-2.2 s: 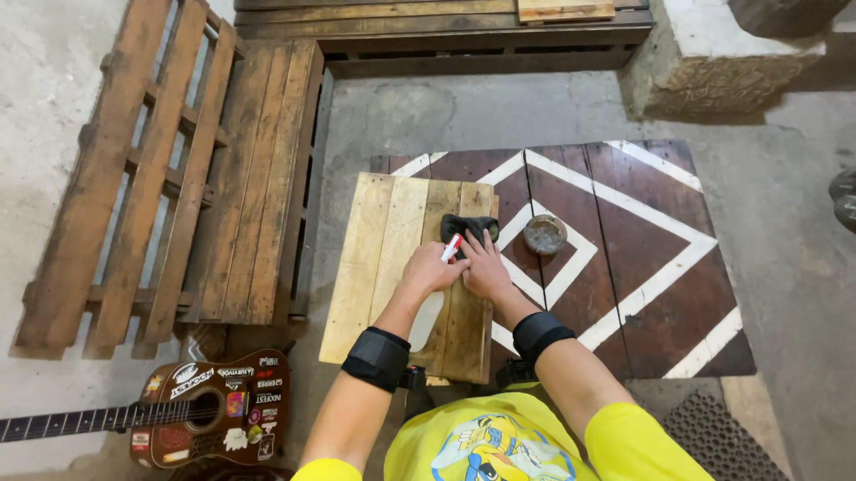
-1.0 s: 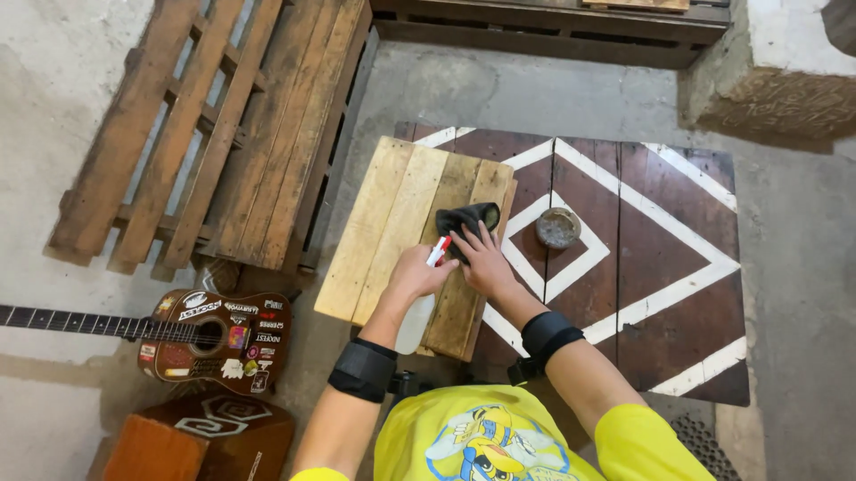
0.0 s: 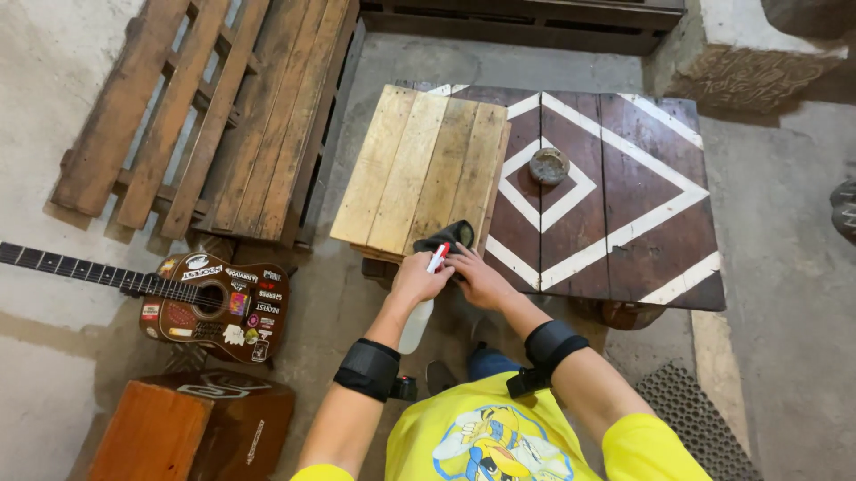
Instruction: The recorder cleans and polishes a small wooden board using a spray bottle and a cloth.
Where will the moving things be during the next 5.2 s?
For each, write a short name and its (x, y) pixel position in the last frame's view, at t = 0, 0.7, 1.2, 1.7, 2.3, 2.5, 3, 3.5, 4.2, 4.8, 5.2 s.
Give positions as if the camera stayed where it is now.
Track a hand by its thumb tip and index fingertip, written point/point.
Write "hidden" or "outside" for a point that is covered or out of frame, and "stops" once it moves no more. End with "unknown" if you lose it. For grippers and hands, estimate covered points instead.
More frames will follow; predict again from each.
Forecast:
pale wooden plank board: (421, 174) (421, 174) (421, 174) (421, 174) (421, 174) (421, 174) (421, 174) (421, 174) (421, 174) (419, 156) (423, 160)
white spray bottle with red nozzle: (423, 307) (517, 262) (553, 199) (566, 194) (535, 205) (529, 172) stops
dark cloth: (447, 242) (534, 196) (570, 162) (573, 158) (562, 162) (560, 158) (562, 157) (556, 143) stops
left hand: (453, 270)/(441, 267) (541, 227)/(529, 213) (578, 182)/(557, 166) (584, 185)/(571, 163) (554, 212)/(529, 190) (553, 192)/(534, 163) (566, 186)/(560, 149) (517, 185)/(513, 162) (399, 212)/(360, 204) (376, 205)/(326, 199) (371, 206)/(335, 211)
right hand: (461, 284)/(441, 262) (554, 199)/(556, 188) (604, 163)/(607, 146) (601, 167)/(601, 147) (573, 186)/(575, 156) (584, 169)/(590, 131) (573, 174)/(601, 131) (533, 178)/(536, 149) (454, 203)/(474, 184) (446, 183)/(488, 171) (460, 175)/(489, 179)

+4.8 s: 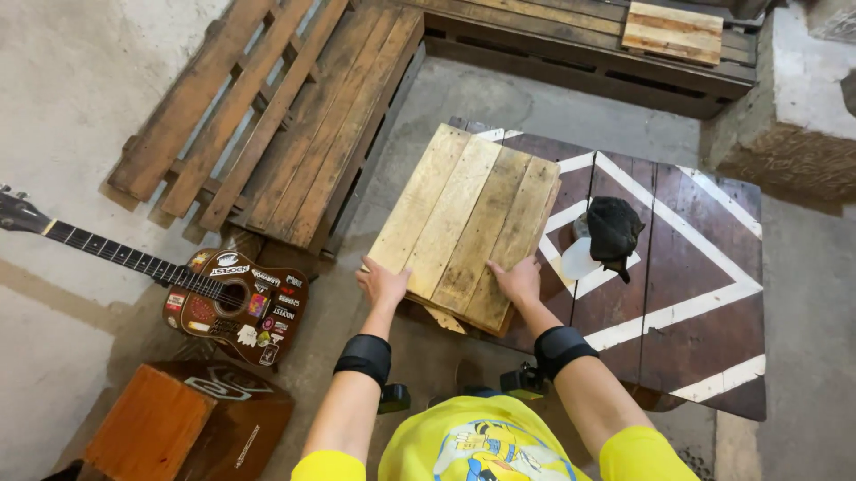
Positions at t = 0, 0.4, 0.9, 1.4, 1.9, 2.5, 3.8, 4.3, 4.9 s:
pale wooden plank board: (464, 224) (467, 228) (465, 231) (468, 235) (467, 230) (444, 237) (273, 197) (283, 144) (298, 92)
left hand: (410, 270)/(359, 255) (404, 269)/(365, 265) (395, 265)/(377, 267) (411, 282)/(398, 289) (424, 285)/(412, 283) (395, 286)/(382, 278) (215, 247)/(215, 245) (228, 183)/(228, 185) (241, 124)/(243, 128)
right hand: (488, 261)/(536, 255) (505, 254)/(535, 261) (507, 257)/(514, 257) (506, 263)/(511, 266) (505, 259)/(508, 263) (488, 263)/(488, 262) (325, 221)/(335, 230) (332, 166)/(337, 171) (337, 118)/(344, 126)

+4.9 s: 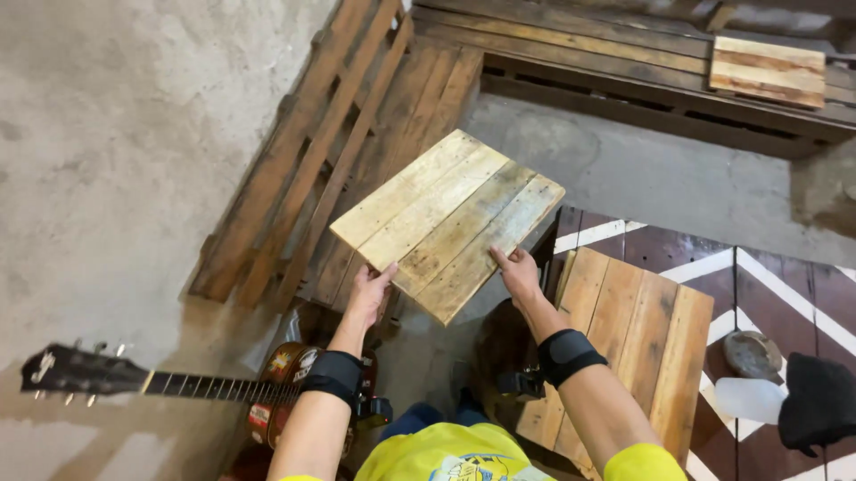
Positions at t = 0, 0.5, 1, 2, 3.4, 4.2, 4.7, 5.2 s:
pale wooden plank board: (448, 220) (362, 118) outside outside outside outside outside outside
left hand: (394, 266)/(389, 263) (365, 211)/(363, 207) (389, 147)/(387, 147) (495, 20)/(490, 26) outside outside outside outside
right hand: (494, 248)/(495, 249) (464, 212)/(467, 215) (483, 147)/(485, 154) (579, 39)/(576, 53) outside outside (648, 4)/(642, 16) (636, 22)/(633, 29)

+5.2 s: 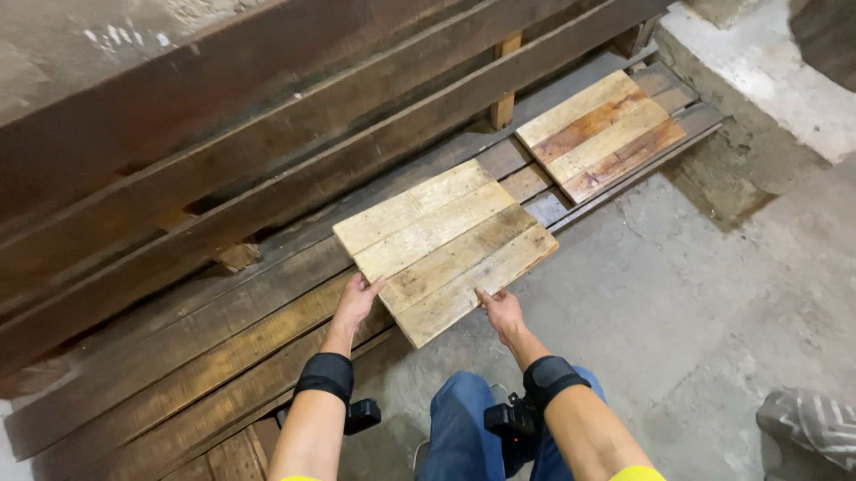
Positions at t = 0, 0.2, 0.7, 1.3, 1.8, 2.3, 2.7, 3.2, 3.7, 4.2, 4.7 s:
pale wooden plank board: (445, 250) (444, 254) (447, 256) (447, 259) (445, 258) (437, 222) stops
left hand: (384, 278)/(380, 271) (383, 281)/(379, 276) (387, 284)/(382, 280) (384, 294)/(374, 283) (390, 304)/(371, 292) (385, 275)/(356, 257) (382, 258)/(354, 234) (372, 268)/(345, 230) (385, 340)/(345, 284) outside outside
right hand: (478, 292)/(478, 295) (477, 293)/(477, 295) (473, 294)/(477, 295) (460, 299)/(468, 318) (451, 300)/(463, 315) (439, 271)/(470, 252) (422, 234)/(452, 204) (419, 265)/(449, 205) (483, 346)/(509, 265) outside outside

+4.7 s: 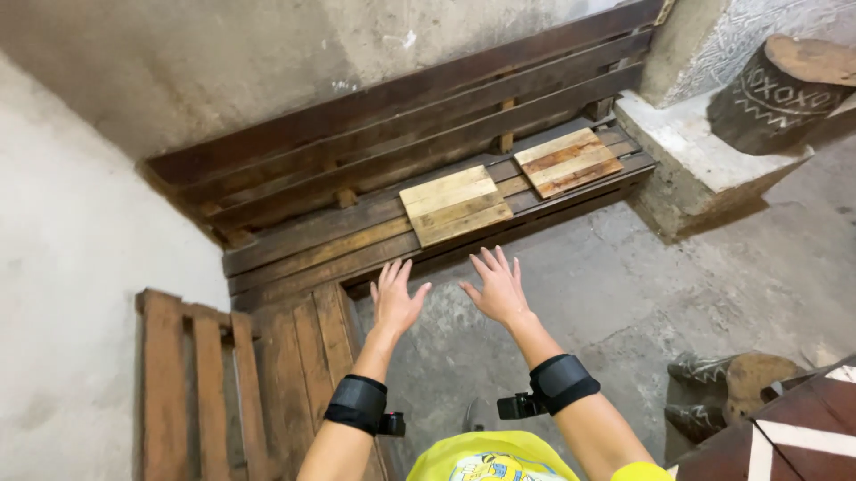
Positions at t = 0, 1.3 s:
left hand: (429, 288)/(408, 260) outside
right hand: (461, 285)/(473, 254) outside

